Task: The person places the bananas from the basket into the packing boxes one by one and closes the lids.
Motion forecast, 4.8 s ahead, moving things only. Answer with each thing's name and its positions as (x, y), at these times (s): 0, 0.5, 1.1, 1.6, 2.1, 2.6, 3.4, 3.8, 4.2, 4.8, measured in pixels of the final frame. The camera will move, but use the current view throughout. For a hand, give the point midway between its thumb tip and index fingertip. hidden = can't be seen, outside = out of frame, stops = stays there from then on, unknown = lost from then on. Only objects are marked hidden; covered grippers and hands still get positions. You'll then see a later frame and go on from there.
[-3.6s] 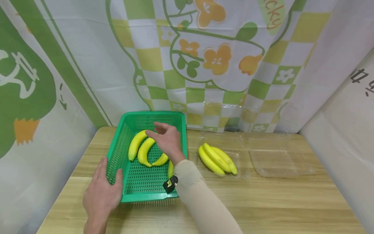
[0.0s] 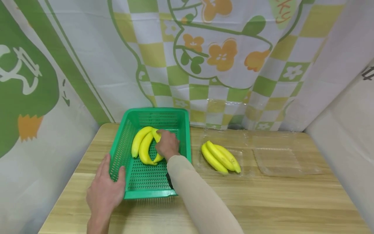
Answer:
yellow banana: (158, 142) (156, 137) (155, 129) (155, 127) (155, 126) (155, 125) (155, 125) (156, 124) (159, 125) (168, 121)
right hand: (154, 137) (150, 132) (149, 126) (149, 124) (148, 123) (149, 121) (149, 122) (150, 121) (153, 121) (162, 119)

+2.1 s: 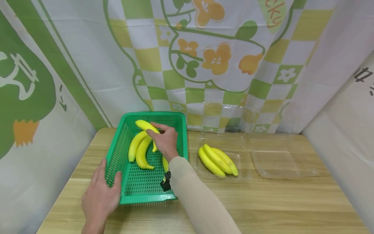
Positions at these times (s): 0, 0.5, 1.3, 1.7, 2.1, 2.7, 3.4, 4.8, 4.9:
yellow banana: (151, 129) (152, 128) (152, 128) (153, 128) (156, 129) (164, 125) (176, 122) (215, 135) (216, 136)
right hand: (145, 126) (145, 125) (146, 125) (146, 124) (149, 125) (158, 122) (170, 120) (208, 132) (210, 133)

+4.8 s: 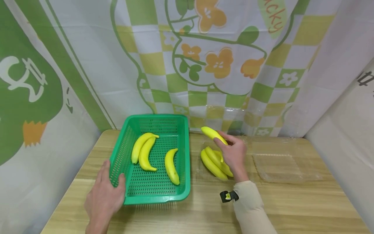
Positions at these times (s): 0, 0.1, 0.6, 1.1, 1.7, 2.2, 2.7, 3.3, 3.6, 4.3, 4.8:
yellow banana: (217, 137) (219, 138) (230, 143) (235, 148) (228, 152) (226, 157) (224, 159) (223, 159) (223, 159) (229, 158) (229, 158)
left hand: (111, 164) (111, 164) (111, 164) (111, 164) (111, 164) (111, 164) (111, 164) (111, 164) (111, 164) (112, 164) (131, 150)
right hand: (210, 135) (212, 136) (222, 142) (226, 147) (225, 150) (223, 153) (221, 154) (221, 153) (222, 152) (227, 148) (238, 136)

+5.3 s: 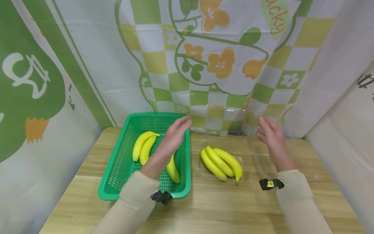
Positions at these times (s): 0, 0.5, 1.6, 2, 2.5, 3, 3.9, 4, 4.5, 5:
left hand: (185, 118) (199, 107) (202, 106) (200, 114) (209, 136) (216, 157) (203, 164) (203, 164) (203, 164) (206, 165)
right hand: (255, 118) (253, 112) (249, 109) (253, 121) (256, 140) (240, 166) (241, 164) (240, 165) stops

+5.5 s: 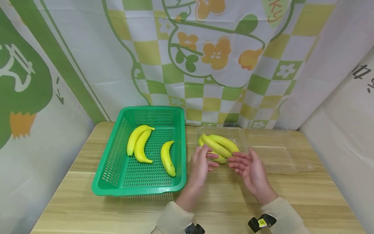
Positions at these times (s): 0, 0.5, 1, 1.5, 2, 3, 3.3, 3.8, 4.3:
yellow banana: (166, 159) (166, 159) (166, 159) (166, 159) (166, 159) (166, 159) (166, 159) (160, 157) (158, 158)
left hand: (205, 147) (178, 144) (125, 145) (117, 149) (113, 150) stops
right hand: (234, 149) (216, 132) (191, 116) (169, 108) (152, 112) (152, 126) (152, 130) (145, 133) (149, 142)

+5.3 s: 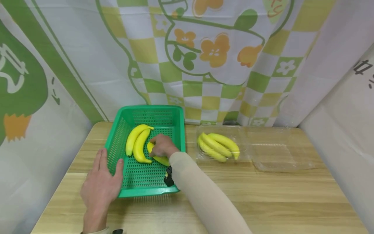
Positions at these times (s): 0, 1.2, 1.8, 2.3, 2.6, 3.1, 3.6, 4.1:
yellow banana: (158, 156) (155, 145) (153, 142) (151, 140) (150, 139) (149, 138) stops
right hand: (146, 147) (144, 137) (142, 132) (140, 130) (139, 130) stops

